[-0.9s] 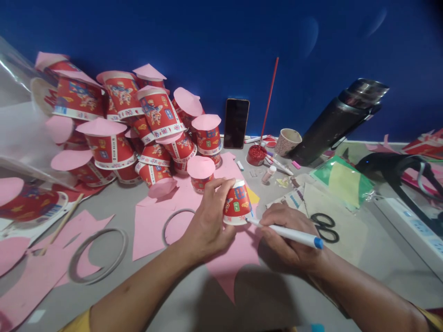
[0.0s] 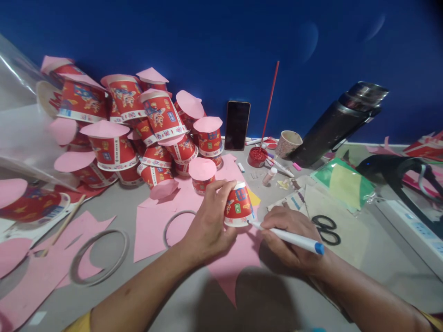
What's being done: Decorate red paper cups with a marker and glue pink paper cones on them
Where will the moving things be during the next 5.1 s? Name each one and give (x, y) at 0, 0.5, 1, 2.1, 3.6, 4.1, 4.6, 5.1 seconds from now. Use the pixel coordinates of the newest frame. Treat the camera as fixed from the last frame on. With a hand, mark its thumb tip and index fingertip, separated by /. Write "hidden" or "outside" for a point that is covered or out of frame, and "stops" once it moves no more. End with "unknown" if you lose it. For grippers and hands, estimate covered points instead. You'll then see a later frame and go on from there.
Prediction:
left hand: (234, 220)/(239, 183) (238, 221)/(240, 183) (246, 222)/(238, 182) (245, 222)/(239, 184) (239, 219)/(241, 185) stops

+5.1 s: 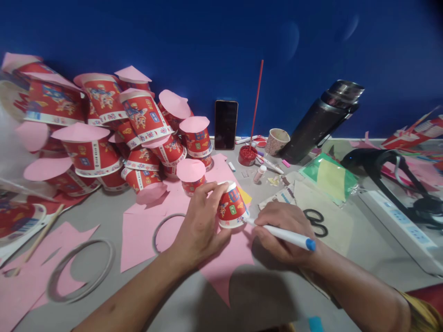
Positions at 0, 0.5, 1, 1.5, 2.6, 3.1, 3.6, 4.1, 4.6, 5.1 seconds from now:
white marker with blue end: (280, 233) (282, 230) (280, 229) (283, 236) (272, 242) (270, 243) (273, 240) (271, 241) (272, 243) (269, 243)
right hand: (258, 225)/(256, 229) (260, 224)/(258, 231) (259, 223)/(257, 229) (261, 229)/(258, 233) (252, 237)/(250, 243) (251, 239)/(250, 244) (251, 235)/(250, 240) (249, 236)/(249, 241) (248, 237)/(249, 242) (247, 240)/(248, 245)

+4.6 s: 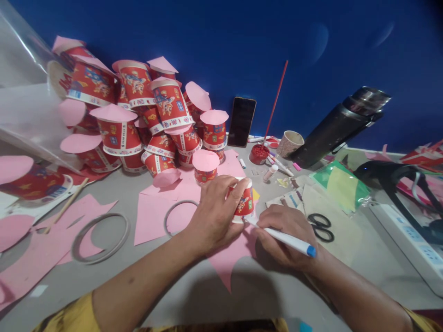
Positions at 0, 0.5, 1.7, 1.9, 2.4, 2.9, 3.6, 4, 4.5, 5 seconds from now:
white marker with blue end: (280, 235) (276, 235) (278, 234) (282, 233) (279, 234) (284, 235) (271, 199) (281, 219) (290, 228) (287, 230)
right hand: (257, 228)/(257, 232) (255, 230)/(256, 234) (258, 230)/(259, 234) (262, 228)/(262, 233) (258, 228)/(258, 234) (262, 226)/(262, 230) (249, 242)/(257, 185) (263, 260)/(265, 198) (271, 227)/(268, 230) (268, 227)/(266, 232)

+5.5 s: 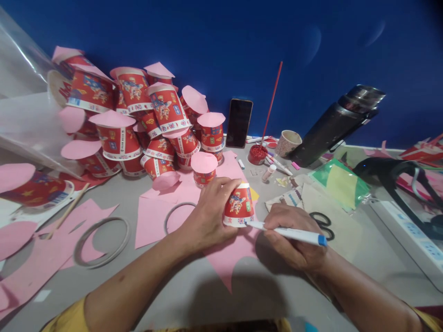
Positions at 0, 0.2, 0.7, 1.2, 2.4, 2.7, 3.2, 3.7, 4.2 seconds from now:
white marker with blue end: (285, 231) (285, 231) (288, 227) (262, 201) (299, 218) (296, 220) stops
left hand: (239, 221)/(245, 184) (240, 221)/(246, 184) (238, 223)/(247, 184) (249, 230)/(249, 185) (229, 220)/(235, 179) (228, 220)/(237, 179) (229, 220)/(238, 180) (230, 221)/(241, 182) (231, 221)/(243, 182)
right hand: (267, 230)/(265, 235) (267, 230)/(264, 235) (269, 225)/(266, 231) (246, 249)/(251, 192) (274, 219)/(274, 220) (271, 221)/(271, 222) (272, 218)/(272, 221) (272, 220)/(270, 223) (273, 219)/(273, 225)

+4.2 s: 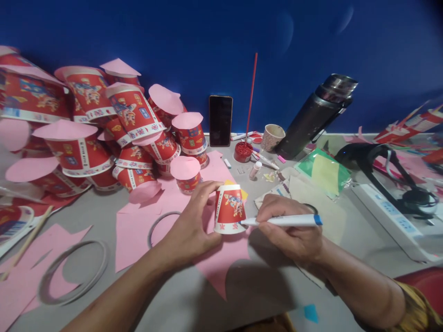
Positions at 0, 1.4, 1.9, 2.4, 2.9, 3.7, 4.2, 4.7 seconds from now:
left hand: (220, 227)/(228, 185) (221, 229)/(228, 188) (225, 228)/(226, 188) (227, 228)/(227, 189) (227, 231)/(229, 189) (223, 233)/(231, 193) stops
right hand: (260, 223)/(259, 230) (258, 231)/(258, 237) (259, 228)/(259, 234) (258, 227)/(260, 235) (258, 227)/(259, 235) (258, 230)/(260, 238) stops

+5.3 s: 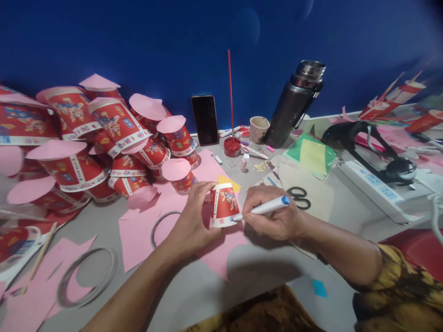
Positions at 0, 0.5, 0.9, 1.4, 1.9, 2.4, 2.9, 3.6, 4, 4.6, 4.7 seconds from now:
white marker with blue end: (262, 208) (266, 206) (268, 204) (271, 202) (264, 211) (259, 214) (260, 213) (260, 213) (262, 216) stops
left hand: (222, 222)/(219, 185) (215, 225)/(219, 185) (216, 225)/(221, 186) (217, 225)/(219, 186) (232, 224)/(221, 187) (231, 226)/(221, 189) (234, 228)/(224, 190) (231, 228)/(224, 190) (231, 227)/(224, 189) (229, 225)/(222, 190) (228, 225)/(222, 190)
right hand: (246, 214)/(247, 221) (249, 213)/(251, 220) (251, 211)/(252, 218) (253, 208)/(253, 215) (246, 217)/(248, 222) (243, 220)/(244, 227) (243, 218)/(245, 225) (244, 219)/(246, 225) (245, 221)/(246, 229) stops

